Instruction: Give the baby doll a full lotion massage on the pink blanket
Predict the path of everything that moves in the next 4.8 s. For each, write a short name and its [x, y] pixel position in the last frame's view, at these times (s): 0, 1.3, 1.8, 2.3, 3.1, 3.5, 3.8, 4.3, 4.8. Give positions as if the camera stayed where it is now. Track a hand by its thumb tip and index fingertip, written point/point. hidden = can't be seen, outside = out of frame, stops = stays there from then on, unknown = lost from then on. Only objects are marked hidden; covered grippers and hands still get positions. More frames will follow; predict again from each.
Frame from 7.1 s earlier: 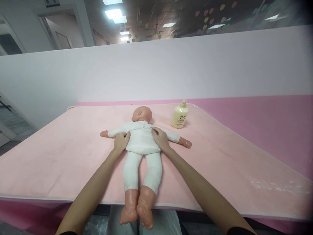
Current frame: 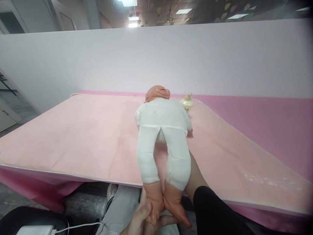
baby doll in white outfit: hidden [160, 131] [159, 121] [150, 129] [149, 130] stops

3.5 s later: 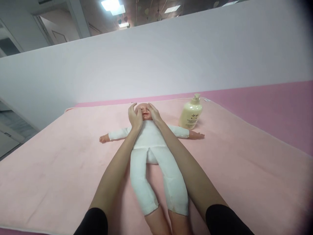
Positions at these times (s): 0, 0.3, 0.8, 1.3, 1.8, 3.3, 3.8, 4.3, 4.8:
left hand: [138, 109]/[136, 104] [143, 106]/[142, 102] [138, 107]/[142, 103] [141, 107]/[142, 103] [144, 106]/[142, 103] [140, 108]/[142, 103] [143, 107]/[143, 103] [143, 107]/[143, 103] [139, 107]/[142, 103]

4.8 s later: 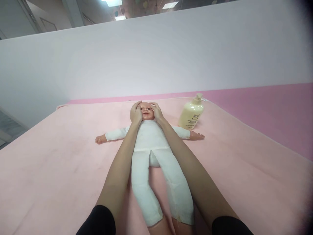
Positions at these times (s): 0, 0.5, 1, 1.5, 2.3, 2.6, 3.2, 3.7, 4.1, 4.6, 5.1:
left hand: [138, 106]/[142, 101] [140, 109]/[137, 104] [146, 117]/[137, 105] [138, 113]/[137, 106] [141, 113]/[138, 105] [140, 113]/[137, 106] [138, 111]/[137, 105] [145, 116]/[137, 106] [142, 114]/[137, 105] [134, 110]/[136, 107] [146, 117]/[137, 106]
right hand: [150, 105]/[149, 104] [148, 110]/[150, 104] [146, 116]/[152, 107] [153, 111]/[151, 107] [151, 112]/[151, 107] [148, 115]/[152, 107] [153, 111]/[151, 107] [147, 115]/[152, 107] [149, 112]/[151, 106] [152, 112]/[151, 107] [154, 110]/[151, 107]

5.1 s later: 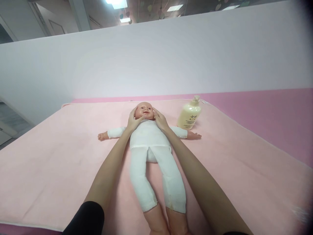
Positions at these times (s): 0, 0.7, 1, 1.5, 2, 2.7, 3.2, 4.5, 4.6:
left hand: [146, 116]/[138, 106] [140, 112]/[138, 106] [140, 111]/[137, 106] [137, 111]/[138, 106] [143, 114]/[139, 106] [149, 98]/[152, 97] [181, 102]/[196, 102] [159, 140]/[158, 130] [154, 132]/[147, 122]
right hand: [154, 110]/[151, 108] [151, 112]/[151, 107] [150, 113]/[152, 107] [151, 112]/[151, 107] [148, 114]/[151, 106] [215, 81]/[208, 75] [212, 90]/[208, 88] [177, 114]/[169, 116] [156, 133]/[151, 134]

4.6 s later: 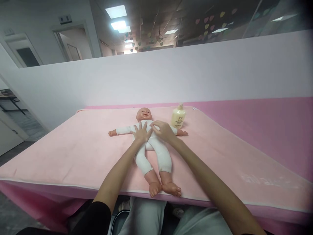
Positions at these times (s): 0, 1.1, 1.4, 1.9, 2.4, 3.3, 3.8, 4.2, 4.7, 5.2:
left hand: [152, 129]/[147, 123] [150, 139]/[157, 137] [152, 134]/[154, 127] [142, 126]/[144, 122] [145, 132]/[149, 129] [140, 126]/[141, 121] [150, 139]/[157, 137] [144, 130]/[142, 123] [137, 129]/[134, 125] [125, 134]/[123, 126]
right hand: [153, 126]/[150, 128] [158, 126]/[156, 123] [159, 127]/[158, 123] [148, 135]/[142, 133] [150, 127]/[149, 123] [146, 135]/[140, 132] [157, 125]/[156, 122] [149, 133]/[144, 130] [160, 128]/[163, 125] [170, 130]/[172, 128]

